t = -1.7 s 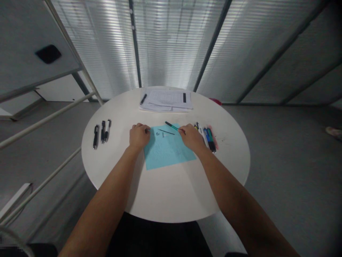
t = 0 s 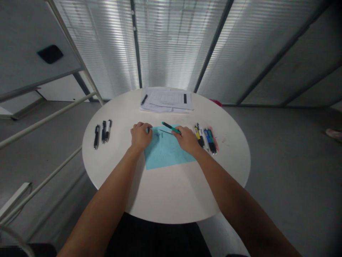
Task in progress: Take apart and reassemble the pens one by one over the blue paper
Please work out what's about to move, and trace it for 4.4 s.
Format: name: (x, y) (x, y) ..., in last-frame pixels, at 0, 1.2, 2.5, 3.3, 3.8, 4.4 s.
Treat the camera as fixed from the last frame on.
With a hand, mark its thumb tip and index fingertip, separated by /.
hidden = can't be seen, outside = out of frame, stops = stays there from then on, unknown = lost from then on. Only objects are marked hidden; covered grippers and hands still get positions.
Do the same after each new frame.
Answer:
left hand: (150, 129)/(152, 128) (157, 123)/(156, 123) (161, 126)/(158, 121) (162, 127)/(160, 123) (161, 129)/(163, 122) (159, 131)/(161, 121)

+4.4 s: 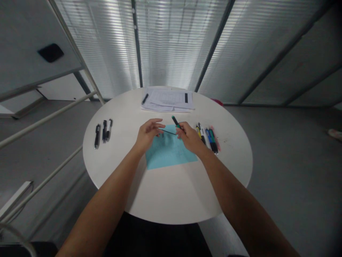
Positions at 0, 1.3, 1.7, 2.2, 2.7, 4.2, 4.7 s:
green pen barrel with black grip: (177, 124) (182, 124) (180, 127) (176, 130) (173, 131) (181, 125) (177, 128)
thin dark ink refill: (168, 132) (168, 132) (168, 132) (168, 132) hidden (168, 123) (163, 127)
left hand: (160, 131)/(162, 120) (157, 129)/(160, 125) (161, 134)/(164, 124) (167, 134)/(165, 121) (166, 130)/(163, 125) (158, 127)/(161, 127) (167, 128)/(166, 133)
right hand: (177, 129)/(176, 128) (179, 128)/(180, 125) (178, 129)/(175, 127) (175, 132)/(171, 129) (173, 135)/(167, 130) (178, 126)/(178, 126) (173, 130)/(172, 129)

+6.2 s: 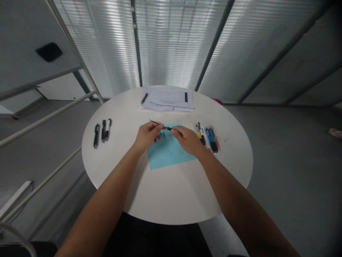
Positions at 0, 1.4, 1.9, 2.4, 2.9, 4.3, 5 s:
small pen spring: (164, 136) hidden hidden (156, 125) (153, 125) (151, 123) (153, 125)
left hand: (163, 125)/(163, 128) (165, 138)/(169, 137) (164, 137)/(168, 137) (156, 125)/(158, 123) (153, 124)/(151, 121) (150, 120)/(148, 121) (153, 122)/(151, 123)

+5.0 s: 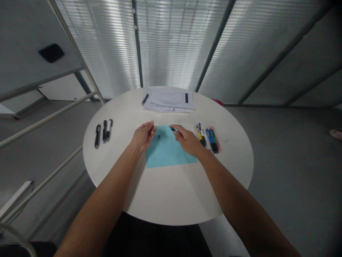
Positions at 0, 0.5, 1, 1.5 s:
small pen spring: (154, 125) (159, 128) (167, 131) hidden
left hand: (153, 122)/(152, 124) (160, 125)/(156, 124) (165, 129)/(162, 126) (169, 131)/(166, 130)
right hand: (175, 132)/(170, 127) (175, 133)/(168, 129) (172, 134)/(167, 133) (170, 137)/(167, 136)

